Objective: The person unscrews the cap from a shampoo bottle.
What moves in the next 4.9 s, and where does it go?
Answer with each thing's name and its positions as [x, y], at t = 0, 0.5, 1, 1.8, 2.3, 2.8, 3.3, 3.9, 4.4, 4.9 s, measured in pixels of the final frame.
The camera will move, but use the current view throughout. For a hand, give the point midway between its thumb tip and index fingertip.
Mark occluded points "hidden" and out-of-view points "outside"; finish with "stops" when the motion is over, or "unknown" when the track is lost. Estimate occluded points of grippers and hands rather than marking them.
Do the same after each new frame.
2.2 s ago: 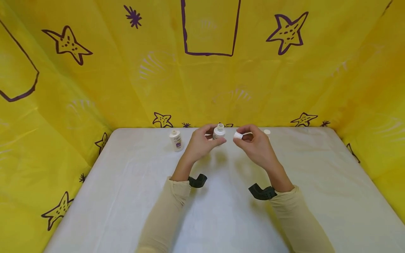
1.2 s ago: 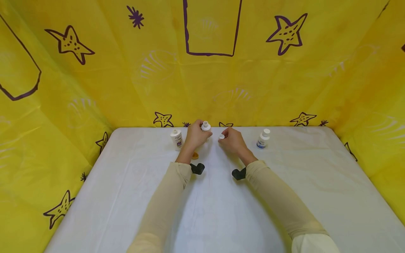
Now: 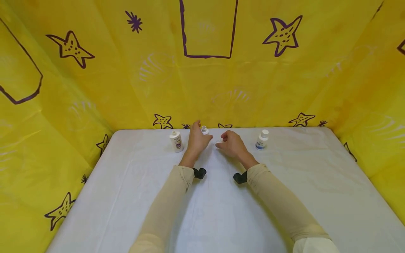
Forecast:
small white bottle with blue label: [262, 141] [262, 141] [262, 141] [262, 139] [262, 138] [262, 138] [255, 137] [237, 142] [232, 141] [232, 143]
white screw cap: [265, 133] hidden hidden [264, 132] [266, 133] [264, 131] [258, 129] [241, 135] [237, 135] [238, 137]
left hand: [203, 128] [211, 121] [238, 127] [260, 136] [265, 139] [264, 139] [260, 139] [241, 145] [236, 144] [237, 146]
right hand: [217, 142] [236, 129] [260, 124] [264, 128] [264, 133] [262, 132] [255, 129] [238, 136] [232, 135] [233, 138]

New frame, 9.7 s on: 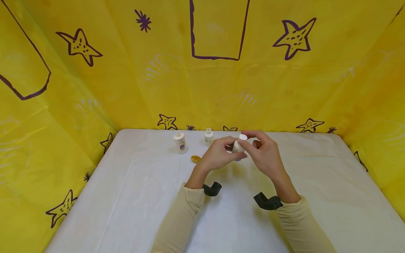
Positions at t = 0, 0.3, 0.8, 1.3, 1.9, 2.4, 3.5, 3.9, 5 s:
white screw cap: [243, 138] [241, 137] [243, 138] [242, 137] [242, 139] [242, 138] [245, 140] [245, 138] [256, 133]
left hand: [245, 151] [243, 150] [245, 151] [243, 149] [243, 150] [244, 150] [245, 153] [245, 152] [238, 143]
right hand: [240, 138] [240, 137] [241, 140] [239, 138] [241, 141] [239, 139] [240, 141] [239, 139] [255, 133]

